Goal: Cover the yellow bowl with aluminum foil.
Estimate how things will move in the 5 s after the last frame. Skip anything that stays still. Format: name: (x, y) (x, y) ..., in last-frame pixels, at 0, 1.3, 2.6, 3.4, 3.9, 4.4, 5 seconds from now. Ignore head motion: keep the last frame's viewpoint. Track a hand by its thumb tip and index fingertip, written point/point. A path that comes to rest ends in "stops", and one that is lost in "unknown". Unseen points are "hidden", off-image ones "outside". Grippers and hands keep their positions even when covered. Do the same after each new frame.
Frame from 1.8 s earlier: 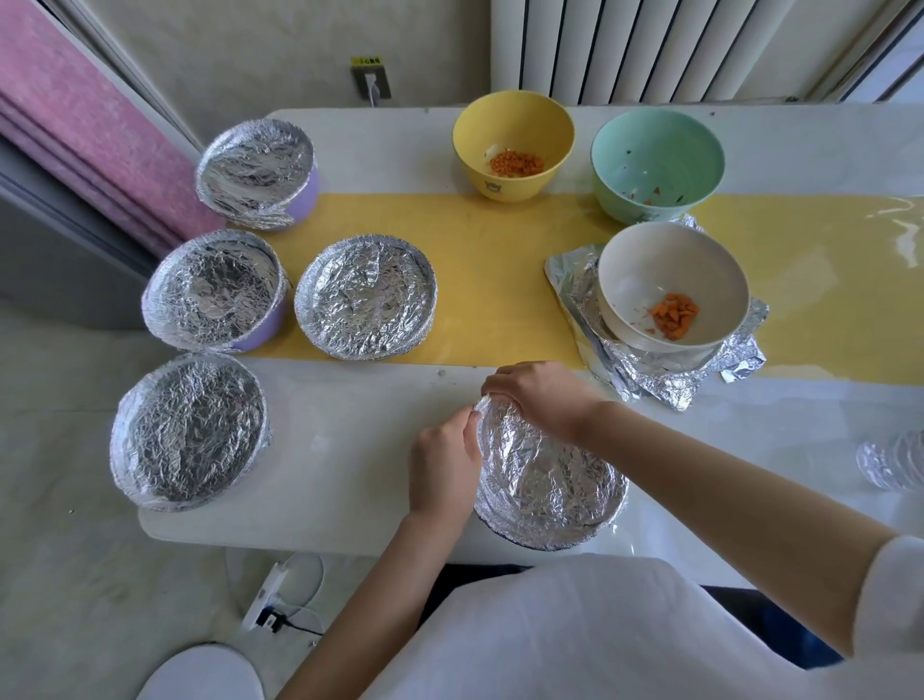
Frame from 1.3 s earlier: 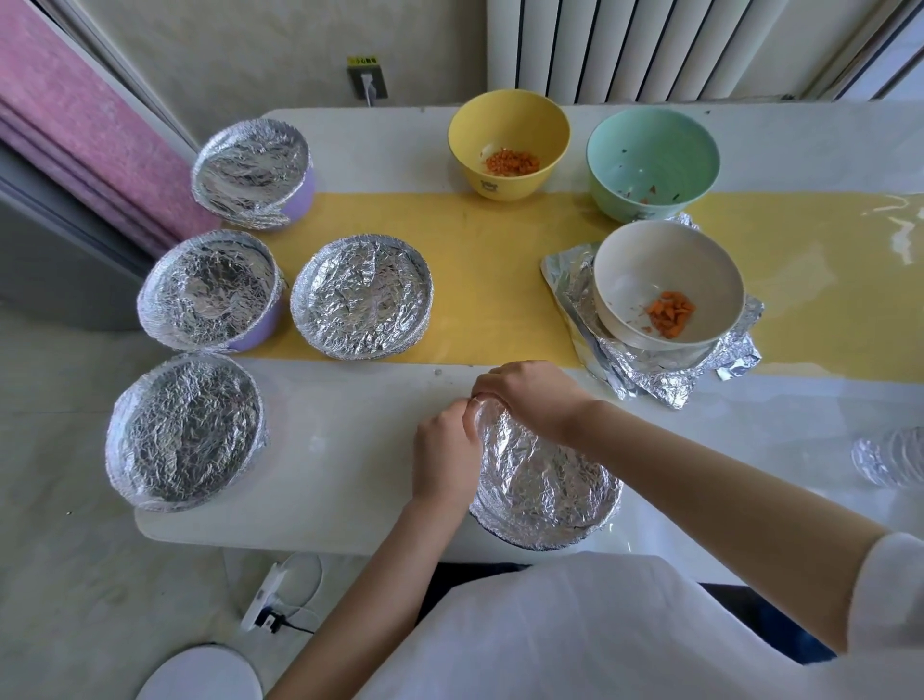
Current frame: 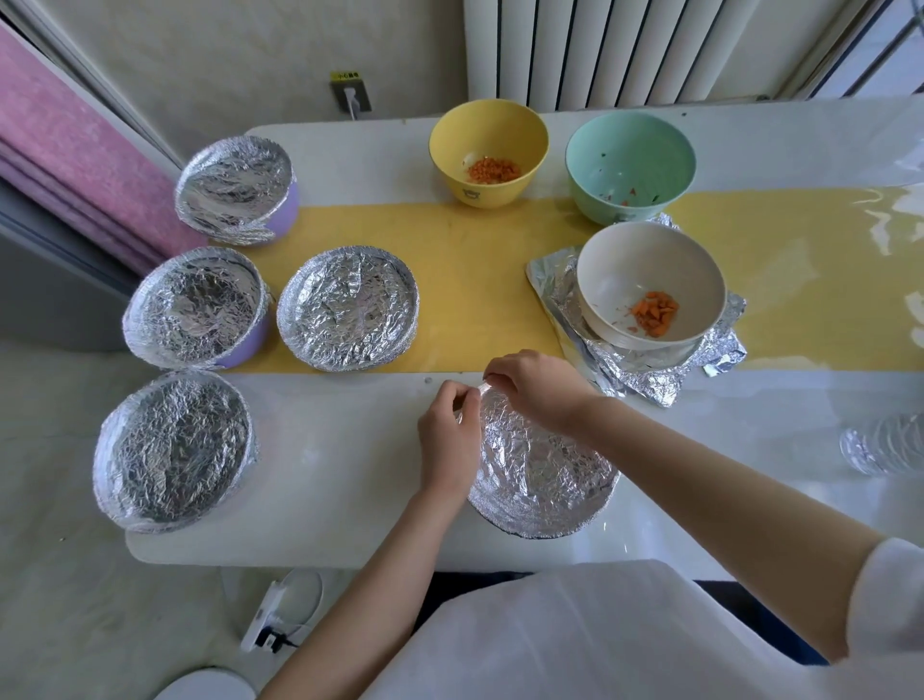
left hand: (472, 392)/(475, 409) (479, 391)/(485, 382) (472, 405)/(469, 376) (469, 410)/(484, 380) (473, 402)/(481, 390) (471, 389)/(471, 368) (472, 386)/(483, 372)
right hand: (491, 369)/(489, 375) (514, 372)/(496, 371) (517, 374)/(506, 362) (524, 376)/(506, 385) (529, 381)/(494, 383) (524, 365)/(512, 365) (513, 367)/(499, 367)

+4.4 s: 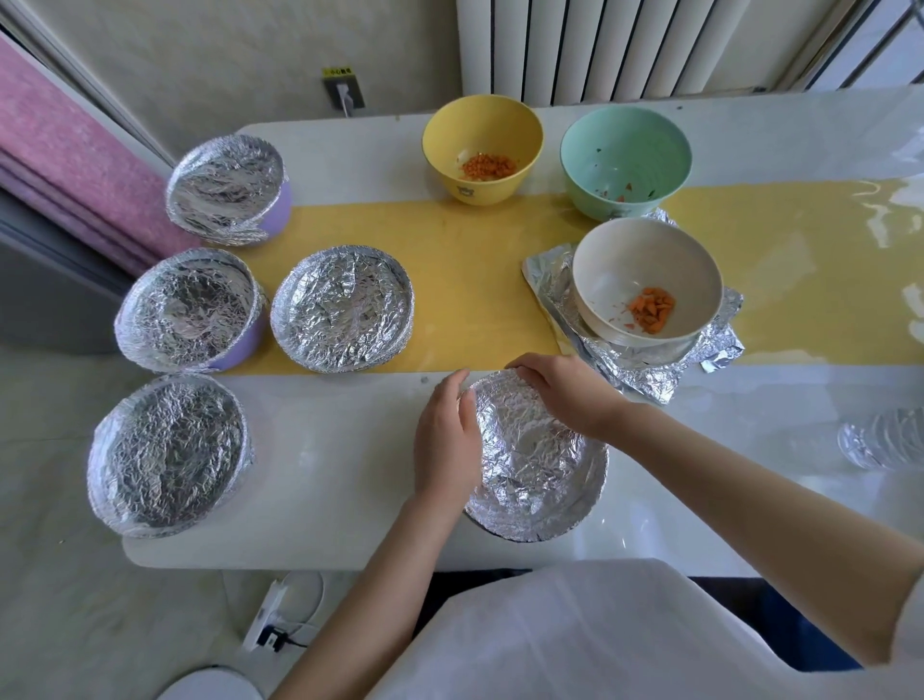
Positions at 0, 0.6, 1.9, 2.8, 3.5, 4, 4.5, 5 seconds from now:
foil-covered bowl: (528, 456) (530, 458) (536, 452) (502, 430) stops
left hand: (467, 390)/(467, 368) (468, 386)/(479, 372) (458, 396)/(472, 387) (458, 387)/(470, 359) (466, 377)/(483, 362) (476, 371)/(482, 357) (470, 374)/(485, 362) (484, 377)/(482, 380)
right hand: (520, 364)/(508, 364) (509, 367)/(495, 367) (520, 361)/(508, 365) (497, 362)/(484, 352) (545, 373)/(491, 358) (551, 373)/(488, 350) (553, 391)/(493, 358) (563, 401)/(507, 366)

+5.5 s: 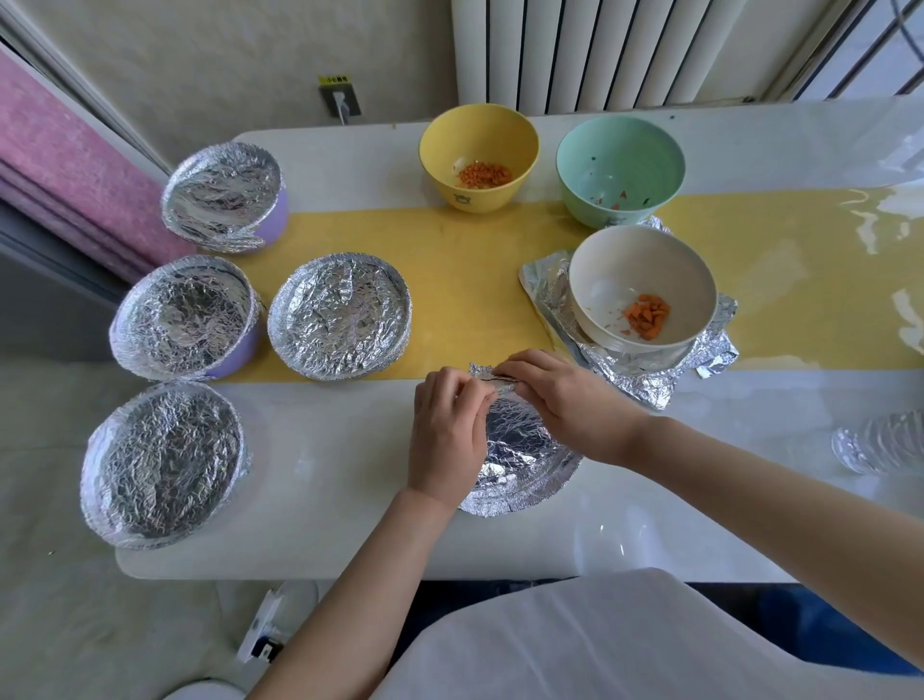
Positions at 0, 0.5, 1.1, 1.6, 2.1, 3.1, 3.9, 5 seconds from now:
foil-covered bowl: (507, 440) (510, 438) (521, 440) (507, 448) (513, 459) (515, 460) (517, 460) (474, 470)
left hand: (485, 386)/(483, 394) (478, 393)/(490, 383) (482, 390)/(502, 381) (479, 400)/(479, 399) (460, 400)/(465, 389) (444, 398)/(455, 384) (444, 402)/(458, 374) (408, 400)/(416, 397)
right hand: (509, 382)/(497, 375) (524, 379)/(511, 368) (510, 381)/(494, 366) (511, 393)/(495, 374) (494, 377)/(476, 364) (529, 378)/(499, 373) (508, 376)/(488, 369) (478, 393)/(458, 398)

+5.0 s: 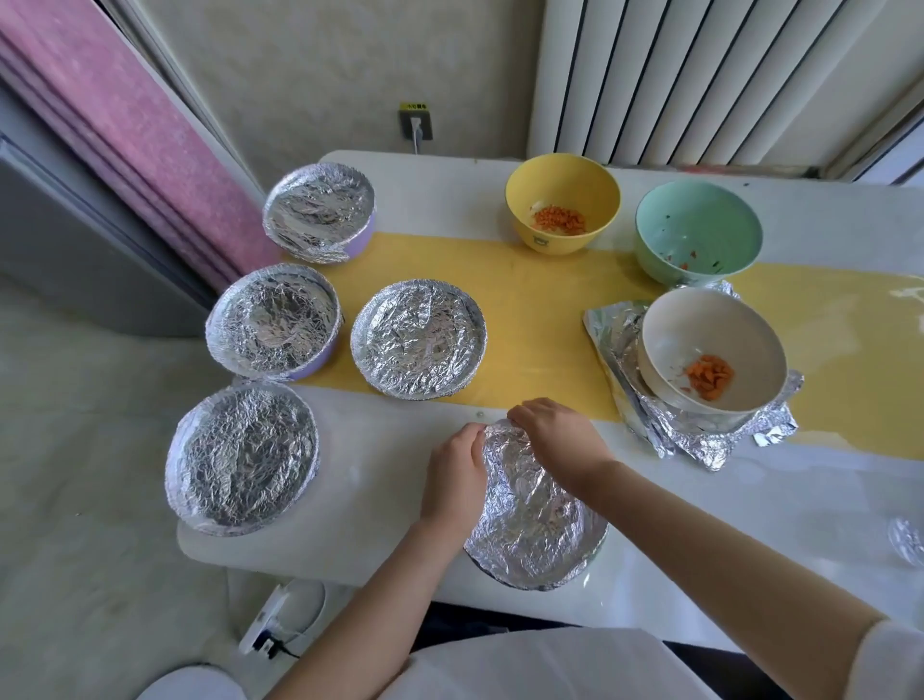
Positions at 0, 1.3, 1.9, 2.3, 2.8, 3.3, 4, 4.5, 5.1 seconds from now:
left hand: (475, 429)/(480, 426) (467, 434)/(479, 418) (470, 436)/(485, 408) (489, 419)/(502, 408) (521, 412)/(515, 416) (511, 412)/(504, 425) (508, 405)/(514, 409) (507, 409)/(512, 423) (526, 416)/(536, 406)
right hand: (540, 430)/(519, 432) (546, 416)/(522, 409) (530, 411)/(521, 395) (548, 415)/(547, 420) (533, 404)/(522, 404) (548, 406)/(540, 405) (543, 411)/(537, 396) (549, 408)/(539, 407) (572, 423)/(559, 415)

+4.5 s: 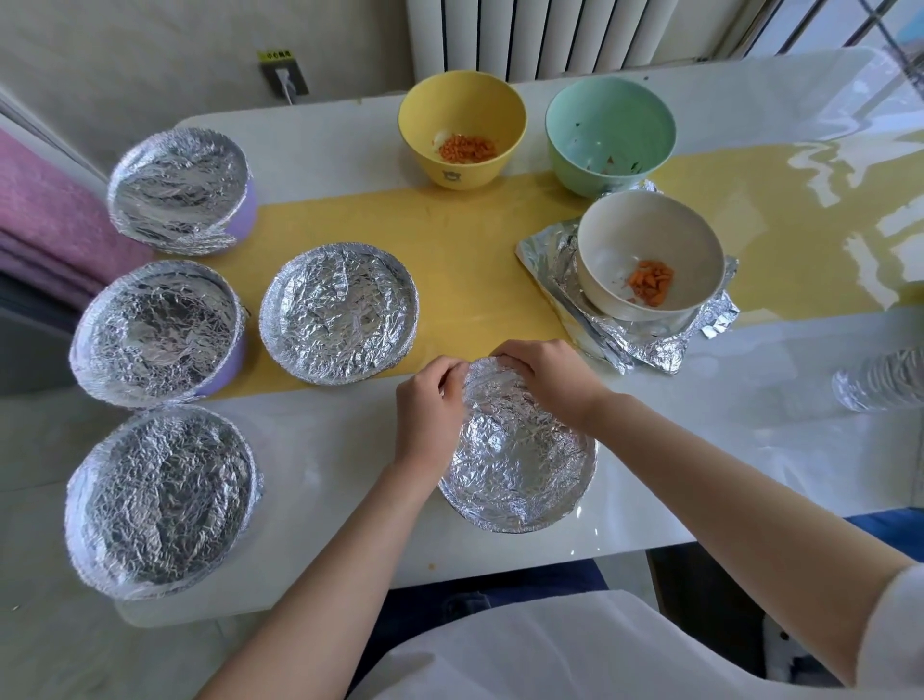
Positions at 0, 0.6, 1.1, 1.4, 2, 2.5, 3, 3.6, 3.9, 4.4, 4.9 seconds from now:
left hand: (459, 366)/(468, 379) (480, 368)/(489, 354) (480, 363)/(487, 358) (472, 361)/(477, 355) (485, 359)/(492, 355) (477, 362)/(481, 369) (510, 352)/(507, 360) (510, 350)/(505, 357) (505, 354)/(506, 364) (502, 360)/(506, 354) (484, 365)/(489, 370)
right hand: (502, 353)/(492, 355) (530, 363)/(515, 358) (525, 359)/(512, 362) (535, 372)/(533, 344) (541, 367)/(536, 345) (555, 357)/(542, 356) (538, 356)/(536, 361) (534, 358)/(528, 352) (534, 355)/(525, 368) (525, 364)/(525, 368) (544, 362)/(528, 346)

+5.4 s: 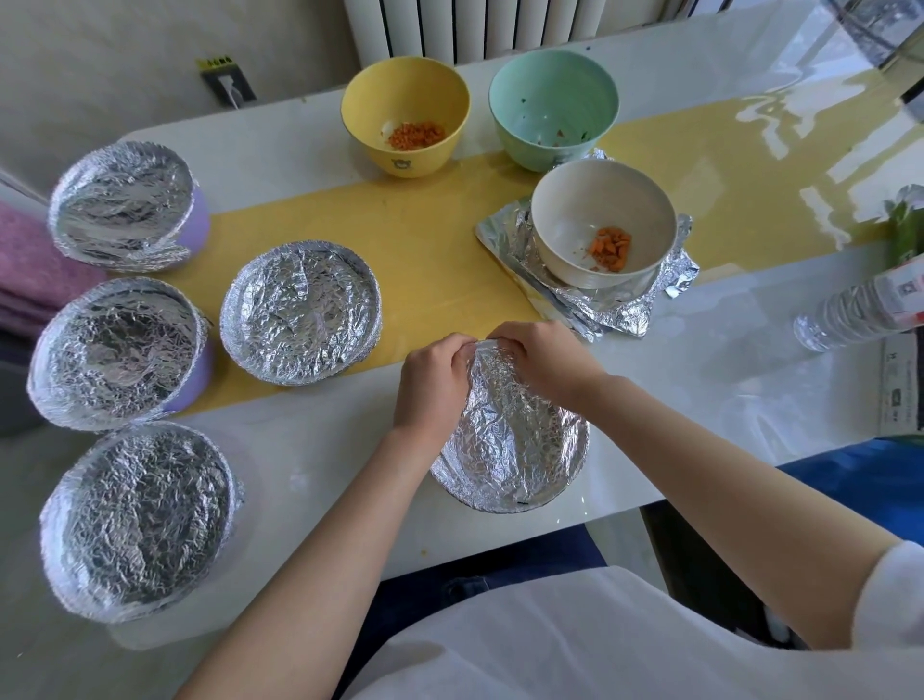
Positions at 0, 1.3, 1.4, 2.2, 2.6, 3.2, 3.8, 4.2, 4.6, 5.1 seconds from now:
foil-covered bowl: (508, 427) (521, 423) (521, 423) (520, 421) (519, 421) (470, 326) (274, 102) (248, 131) (266, 171) (249, 159)
left hand: (465, 340)/(471, 337) (455, 351)/(462, 345) (455, 352)/(461, 344) (456, 351)/(462, 349) (454, 351)/(463, 352) (392, 263)/(399, 249) (147, 136)/(149, 127) (250, 262)/(255, 261) (247, 259)/(253, 258) (290, 252)/(293, 225)
right hand: (504, 331)/(488, 335) (531, 339)/(519, 323) (521, 332)/(510, 328) (555, 337)/(543, 331) (562, 346)/(556, 341) (558, 295)/(551, 317) (383, 83)/(381, 115) (348, 134)/(337, 147) (351, 169)/(342, 182) (380, 138)/(376, 124)

